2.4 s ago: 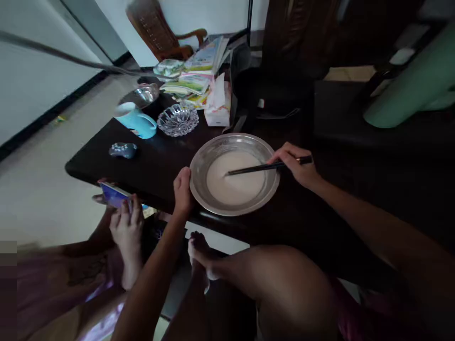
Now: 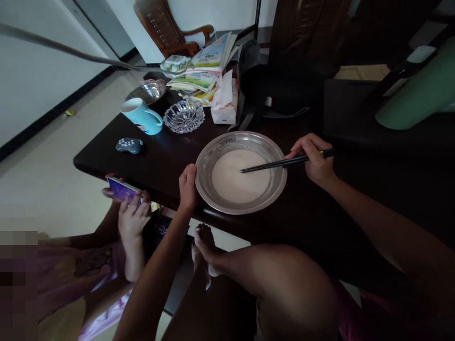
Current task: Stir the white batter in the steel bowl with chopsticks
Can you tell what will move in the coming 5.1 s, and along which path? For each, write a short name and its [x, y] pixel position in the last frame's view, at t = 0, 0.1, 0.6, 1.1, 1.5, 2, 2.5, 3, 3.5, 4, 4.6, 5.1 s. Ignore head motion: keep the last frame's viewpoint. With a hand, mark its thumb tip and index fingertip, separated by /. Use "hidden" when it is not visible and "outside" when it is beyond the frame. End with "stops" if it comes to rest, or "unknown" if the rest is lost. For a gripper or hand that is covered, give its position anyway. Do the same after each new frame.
pair of black chopsticks: [287, 162] [281, 168] [287, 159] [275, 167] [286, 160] [281, 172] [291, 160] [277, 168] [291, 166] [282, 161] [278, 164] [285, 167]
right hand: [300, 141]/[288, 154] [295, 146]/[285, 157] [298, 142]/[287, 154] [288, 150]/[281, 161] [298, 142]/[288, 155] [295, 147]/[284, 160] [305, 140]/[291, 152] [292, 148]/[283, 157] [304, 139]/[292, 153] [296, 146]/[286, 155] [292, 148]/[283, 158] [299, 142]/[287, 155]

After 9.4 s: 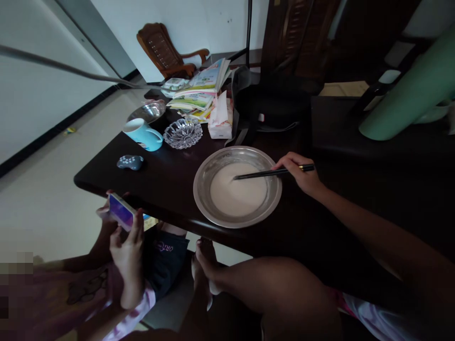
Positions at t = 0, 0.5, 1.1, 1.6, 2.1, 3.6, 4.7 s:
pair of black chopsticks: [274, 172] [276, 183] [280, 179] [272, 181] [282, 177] [273, 177] [278, 181]
left hand: [117, 228]/[138, 220] [105, 238]/[128, 219] [102, 238]/[126, 221] unknown
right hand: [282, 161]/[276, 172] [284, 162]/[277, 174] [287, 158]/[279, 171] [282, 162]/[276, 175] [291, 156]/[280, 167] [285, 161]/[278, 173] [288, 160]/[278, 171]

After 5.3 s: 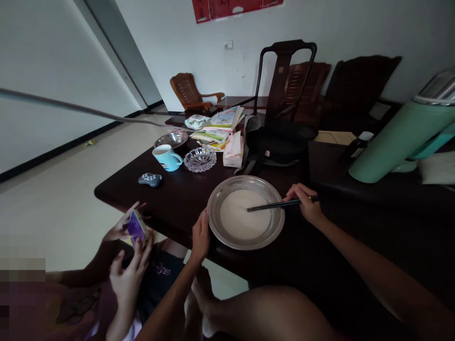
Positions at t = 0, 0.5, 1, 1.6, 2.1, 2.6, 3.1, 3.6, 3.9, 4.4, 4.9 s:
pair of black chopsticks: [284, 204] [274, 205] [278, 209] [282, 210] [280, 202] [281, 210] [282, 202] [278, 210] [279, 211] [282, 204] [274, 211]

